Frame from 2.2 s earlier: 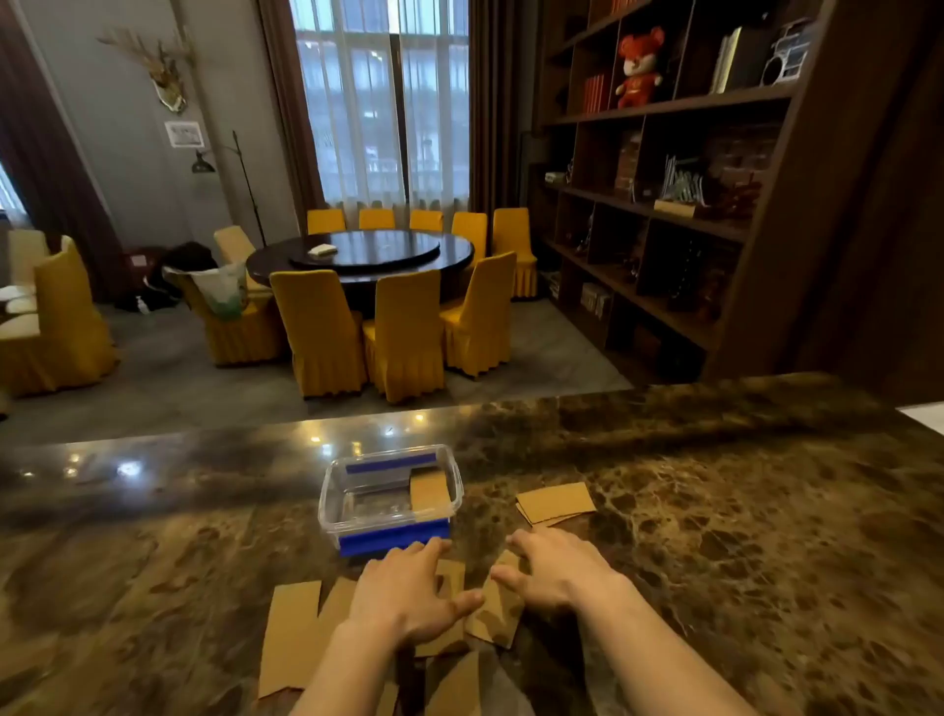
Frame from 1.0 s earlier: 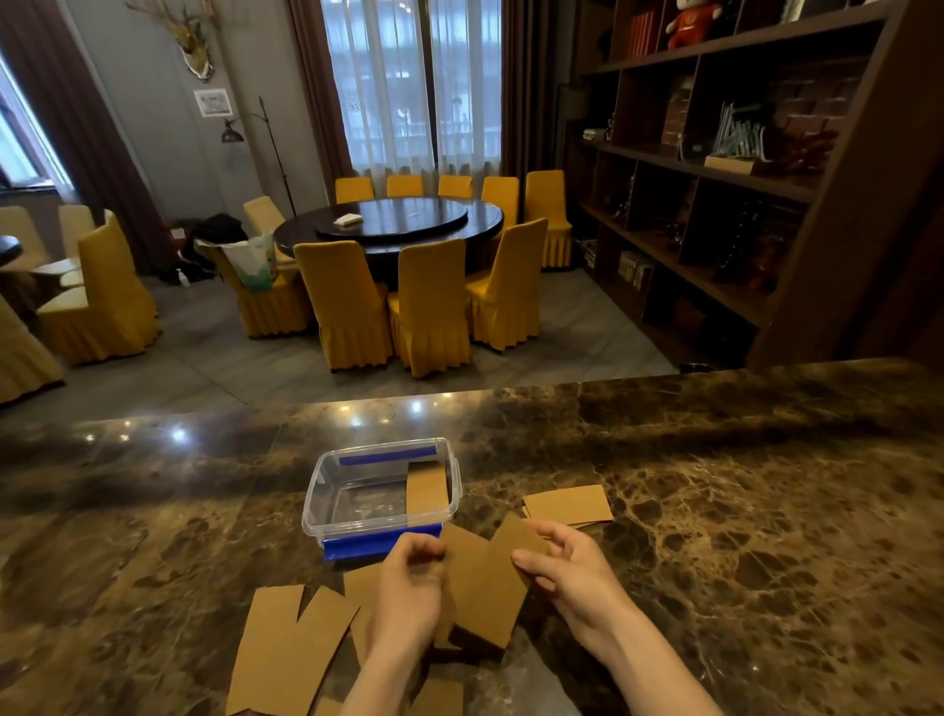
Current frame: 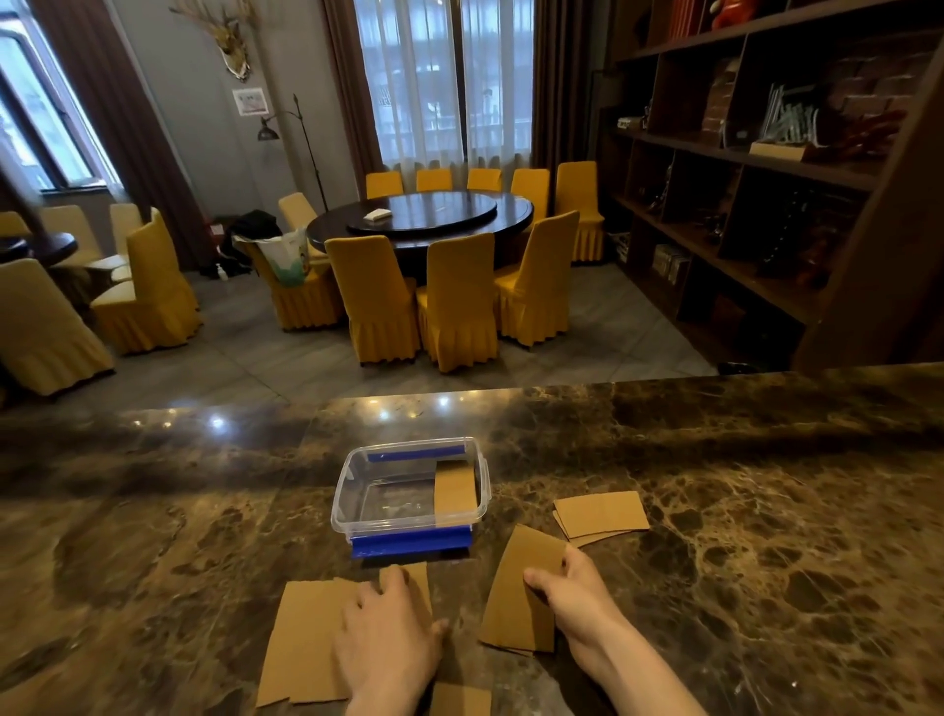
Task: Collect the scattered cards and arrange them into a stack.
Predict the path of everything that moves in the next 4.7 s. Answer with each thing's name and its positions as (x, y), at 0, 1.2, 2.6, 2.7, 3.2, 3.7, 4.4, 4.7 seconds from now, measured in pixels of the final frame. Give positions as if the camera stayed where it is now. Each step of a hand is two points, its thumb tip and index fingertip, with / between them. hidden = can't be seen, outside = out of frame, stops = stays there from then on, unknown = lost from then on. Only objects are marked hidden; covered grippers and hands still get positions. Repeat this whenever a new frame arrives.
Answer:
brown cardboard card stack: (524, 590) (524, 596) (488, 577) (493, 574) (503, 587) (484, 597) (489, 598) (480, 597)
brown cardboard card: (411, 593) (368, 605) hidden hidden hidden hidden hidden hidden
brown cardboard card: (323, 644) (309, 627) hidden hidden hidden hidden hidden hidden
brown cardboard card: (285, 642) (285, 642) (285, 642) (285, 642) (285, 642) (312, 626) hidden hidden
left hand: (454, 617)/(405, 573) (391, 609)/(357, 561) (481, 593)/(474, 533) (478, 581)/(475, 515) (484, 595)/(483, 533) (341, 647)/(293, 592) (451, 594)/(466, 565) (451, 612)/(417, 569)
right hand: (521, 572)/(532, 550) (528, 571)/(537, 549) (509, 582)/(523, 520) (504, 587)/(507, 518) (504, 587)/(510, 574) (504, 588)/(507, 575) (503, 595)/(506, 543) (509, 588)/(513, 565)

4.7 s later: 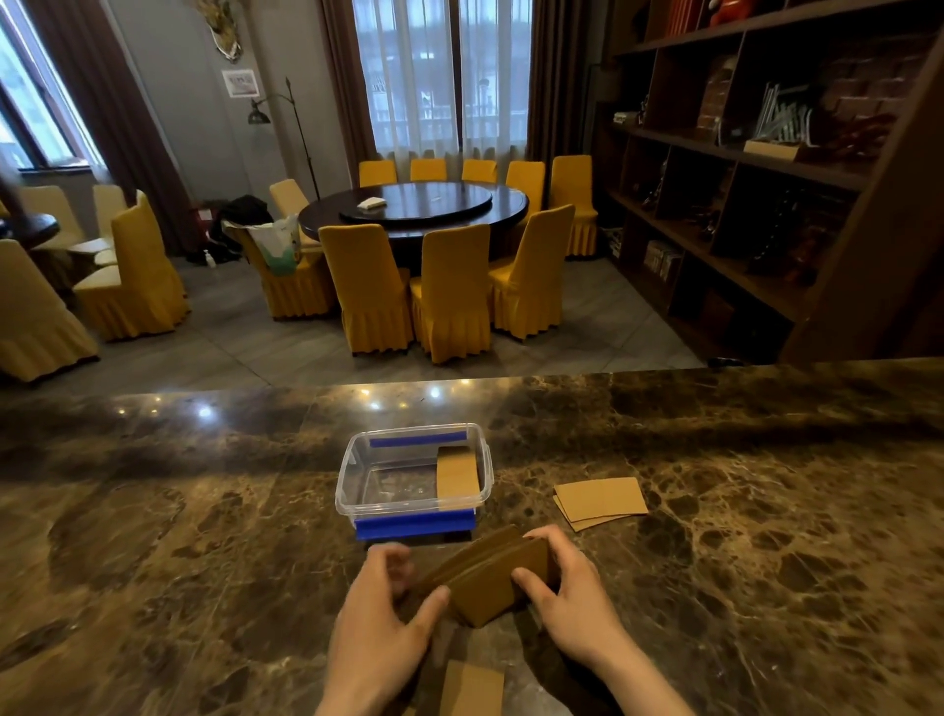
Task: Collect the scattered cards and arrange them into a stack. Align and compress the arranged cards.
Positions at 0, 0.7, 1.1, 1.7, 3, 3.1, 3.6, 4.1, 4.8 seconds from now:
brown cardboard card stack: (488, 576) (494, 572) (459, 577) (462, 577) (555, 523) (583, 513) (622, 489) (616, 500) (605, 509)
brown cardboard card: (472, 692) (373, 571) (441, 541) (446, 537) hidden hidden hidden hidden hidden
brown cardboard card: (380, 696) (380, 696) (380, 696) (372, 669) hidden hidden hidden hidden hidden
small pile of brown cards: (600, 500) (600, 500) (600, 500) (600, 500) (600, 500) (600, 500) (600, 500) (618, 518) hidden
left hand: (459, 591)/(425, 549) (370, 564)/(371, 536) (414, 558)/(420, 538) (370, 667)/(378, 655) (555, 538)/(542, 503) (579, 515)/(564, 481) (622, 490)/(604, 460) (622, 514)/(587, 471) (605, 533)/(598, 492)
right hand: (514, 568)/(519, 546) (515, 560)/(513, 533) (478, 561)/(482, 530) (479, 555)/(486, 529) (584, 520)/(589, 497) (629, 493)/(630, 483) (629, 480)/(641, 465) (627, 486)/(639, 474) (609, 521)/(611, 496)

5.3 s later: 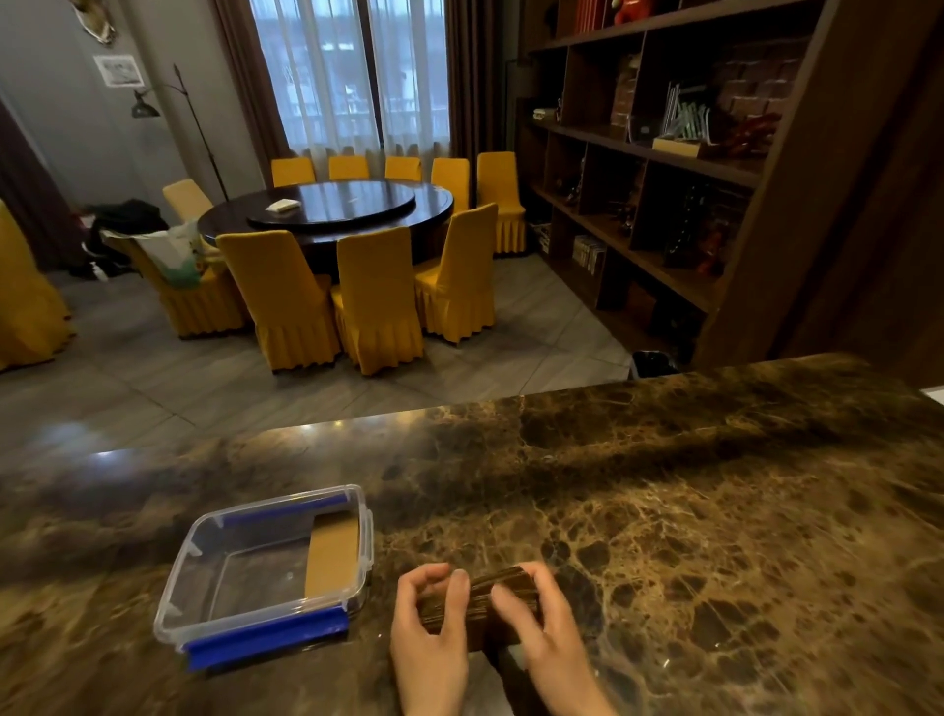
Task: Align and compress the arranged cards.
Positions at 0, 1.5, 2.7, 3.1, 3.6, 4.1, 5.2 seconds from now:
brown cardboard card stack: (482, 608) (479, 623) (467, 598) (459, 584) (460, 592) (466, 596) (459, 609)
left hand: (465, 578)/(451, 572) (430, 574)/(451, 572) (477, 631)/(462, 579) (460, 548)/(471, 537) (433, 546)/(445, 565) (435, 557)/(454, 589) (433, 562)/(446, 536)
right hand: (488, 591)/(495, 589) (507, 562)/(507, 598) (497, 533)/(474, 564) (465, 552)/(451, 575) (468, 554)/(472, 532) (480, 553)/(476, 540) (504, 557)/(465, 586)

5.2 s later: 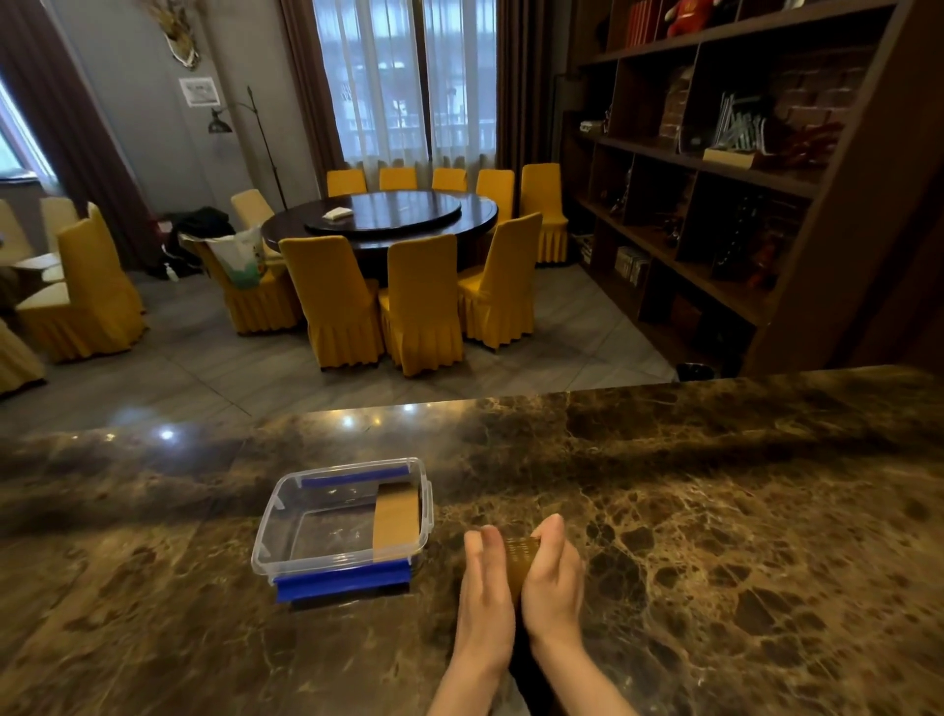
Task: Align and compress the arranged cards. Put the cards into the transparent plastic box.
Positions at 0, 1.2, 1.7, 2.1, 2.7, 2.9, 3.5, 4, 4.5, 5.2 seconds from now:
brown cardboard card stack: (518, 562) (369, 494) (337, 511) (346, 526) (347, 520) (347, 520) (346, 524) (350, 534) stops
left hand: (497, 518)/(505, 502) (361, 481)/(349, 473) (333, 492)/(318, 490) (337, 517)/(312, 507) (339, 522)/(329, 522) (340, 521)/(328, 520) (338, 505)/(315, 466) (334, 506)/(325, 486) (328, 514)/(330, 512) (342, 511)/(342, 515)
right hand: (561, 517)/(522, 545) (381, 468)/(390, 435) (353, 484)/(365, 454) (358, 507)/(372, 477) (360, 512)/(375, 482) (362, 507)/(376, 476) (348, 514)/(364, 491) (367, 516)/(373, 485) (375, 513)/(378, 484) (378, 520)/(385, 486)

